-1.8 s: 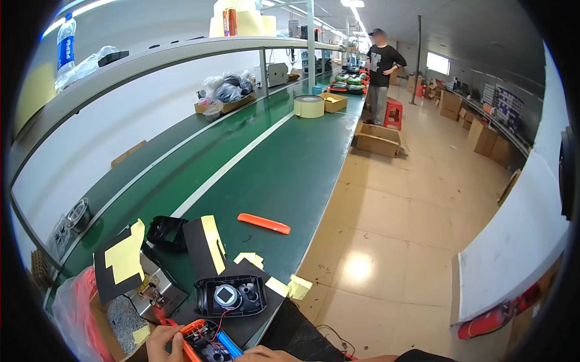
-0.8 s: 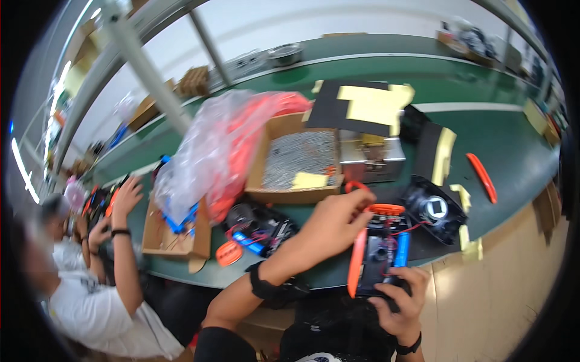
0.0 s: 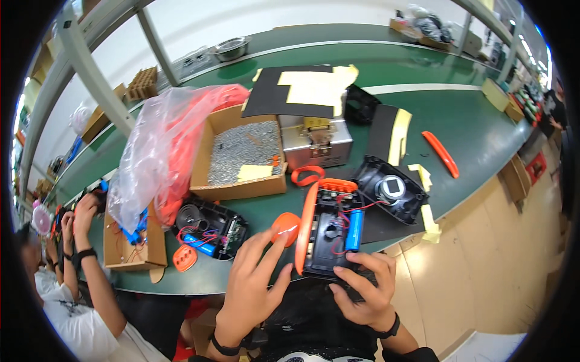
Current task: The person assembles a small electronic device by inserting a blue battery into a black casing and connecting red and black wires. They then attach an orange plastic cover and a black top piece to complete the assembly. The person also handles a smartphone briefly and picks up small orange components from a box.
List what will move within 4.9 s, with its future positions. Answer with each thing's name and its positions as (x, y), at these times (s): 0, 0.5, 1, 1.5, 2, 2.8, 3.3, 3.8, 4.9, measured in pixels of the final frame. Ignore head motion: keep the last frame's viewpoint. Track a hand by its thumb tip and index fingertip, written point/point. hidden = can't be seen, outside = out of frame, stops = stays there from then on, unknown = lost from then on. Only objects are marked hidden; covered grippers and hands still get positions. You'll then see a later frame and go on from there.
orange oval end cap: (285, 229) hidden hidden hidden (290, 302) (326, 309) (327, 299) (322, 276) (318, 277)
left hand: (284, 268)/(284, 235) (280, 285)/(281, 270) (320, 308)/(321, 303) (306, 316)/(311, 312) (303, 304)/(305, 290) (313, 315)/(311, 304) (314, 305)/(313, 282) (317, 282)/(321, 256) (310, 280)/(322, 253)
right hand: (336, 285)/(337, 269) (356, 294)/(362, 289) (324, 317)/(327, 307) (318, 310)/(313, 303) (304, 310)/(301, 300) (334, 311)/(341, 300) (337, 304)/(339, 295) (343, 283)/(335, 272) (342, 282)/(331, 272)

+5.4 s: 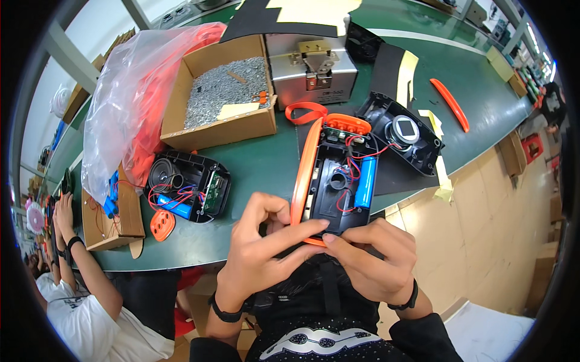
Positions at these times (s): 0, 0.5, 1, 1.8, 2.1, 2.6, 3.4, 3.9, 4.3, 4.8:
black and orange casing with blue battery: (337, 177) (335, 178) (336, 178) (333, 178) (333, 177) (339, 176) (343, 174) (337, 182) (332, 189) (337, 196)
orange oval end cap: (315, 242) (324, 246) (324, 248) (321, 242) (322, 242) (326, 243) (328, 247) (329, 249) (326, 257) (330, 263)
left hand: (316, 244)/(321, 219) (312, 246)/(315, 237) (308, 250)/(319, 236) (315, 208)/(295, 169) (318, 210)/(294, 168) (330, 195)/(315, 167) (355, 244)/(331, 171) (312, 184)/(312, 157) (312, 192)/(309, 147) (319, 194)/(315, 151)
right hand: (340, 250)/(332, 236) (341, 252)/(351, 234) (335, 257)/(350, 239) (327, 246)/(373, 184) (330, 242)/(379, 181) (352, 241)/(388, 170) (351, 239)/(388, 172) (346, 253)/(384, 173) (383, 134)/(387, 109) (358, 135)/(360, 134)

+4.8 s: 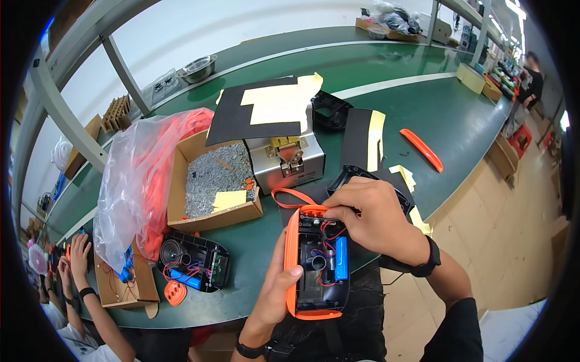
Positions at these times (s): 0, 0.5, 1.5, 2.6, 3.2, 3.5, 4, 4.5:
black and orange casing with blue battery: (318, 262) (321, 272) stops
orange strap loop: (292, 197) (285, 199) (299, 186) (282, 190) (283, 190) (286, 189) (284, 195) (289, 190)
left hand: (300, 265)/(298, 225) (304, 277)/(300, 240) stops
right hand: (329, 211)/(331, 209) (283, 192)/(312, 199) (310, 196)/(308, 169) (300, 203)/(291, 169) (299, 203)/(293, 167) (303, 203)/(294, 168) (299, 205)/(294, 175) (307, 201)/(300, 167)

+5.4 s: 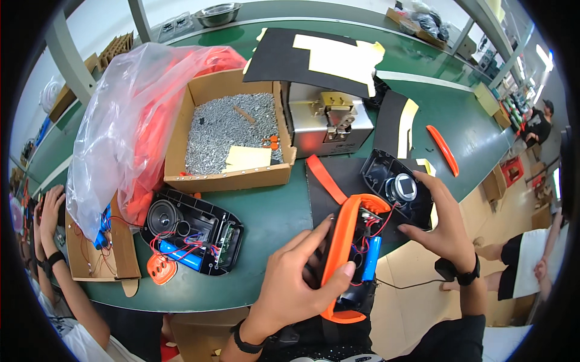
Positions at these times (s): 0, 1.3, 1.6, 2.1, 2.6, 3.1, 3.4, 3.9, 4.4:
black and orange casing with blue battery: (353, 258) (342, 236) (343, 235) (334, 250) (316, 258) (311, 258) (315, 258) (320, 254) (320, 255)
black casing half with speaker driver: (400, 189) hidden (392, 214) stops
orange oval end cap: (347, 317) hidden hidden (334, 296) (312, 312) (286, 313) (285, 312) (287, 300) (289, 299)
orange strap loop: (325, 178) (320, 167) (316, 170) (325, 168) (319, 176) (369, 169) (358, 148) (365, 164) (350, 197)
left hand: (354, 267)/(332, 219) (334, 232)/(305, 185) (329, 235)/(302, 187) (326, 247)/(302, 194) (304, 242)/(294, 199) (310, 217)/(318, 191) (318, 217)/(323, 193) (322, 227)/(328, 198) (321, 232)/(321, 207)

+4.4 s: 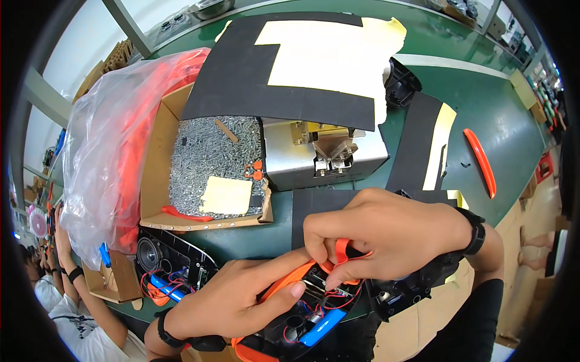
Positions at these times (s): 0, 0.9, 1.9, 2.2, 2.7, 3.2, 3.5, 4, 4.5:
black and orange casing with blue battery: (299, 313) (304, 304) (307, 303) (308, 302) (307, 303) stops
orange strap loop: (343, 253) (358, 270) (358, 279) (364, 286) (359, 287) (350, 283) (357, 252) (352, 214) (320, 252)
left hand: (302, 290)/(314, 251) (297, 282)/(297, 244) (303, 278)/(299, 245) (302, 277)/(304, 243) (302, 282)/(307, 246) (302, 278)/(302, 246) (297, 279)/(300, 240) (303, 273)/(307, 236) (306, 276)/(307, 240)
right hand: (334, 285)/(331, 253) (349, 270)/(353, 252) (356, 264)/(344, 263) (356, 270)/(343, 265) (359, 274)/(341, 265) (356, 268)/(337, 263) (344, 270)/(333, 244) (335, 238)/(324, 229) (335, 246)/(321, 240)

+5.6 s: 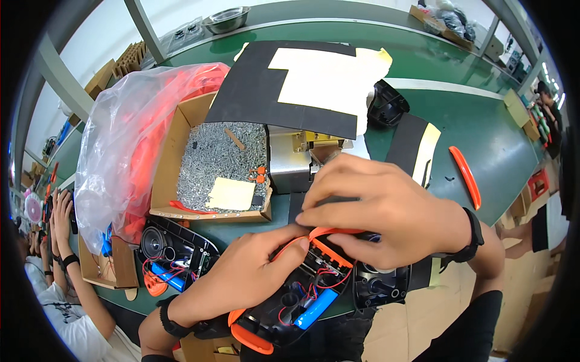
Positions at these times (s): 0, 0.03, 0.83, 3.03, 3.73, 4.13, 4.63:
black and orange casing with blue battery: (292, 294) (292, 294) (292, 286) (281, 279) (275, 254) (279, 270) (301, 295)
orange oval end cap: (252, 339) (252, 339) (254, 327) (289, 318) (287, 314) (286, 311) (305, 340)
orange strap loop: (333, 232) (335, 230) hidden hidden hidden hidden (274, 213)
left hand: (305, 241)/(303, 244) (303, 241)/(302, 243) (304, 229)/(304, 231) (251, 223)/(264, 213) (248, 209)/(249, 199) (250, 207)/(252, 194) (256, 232)/(267, 220)
right hand: (338, 236)/(322, 222) (339, 236)/(321, 220) (330, 230)/(323, 224) (288, 237)/(296, 233) (278, 225)/(287, 220) (294, 236)/(295, 229) (297, 246)/(301, 239)

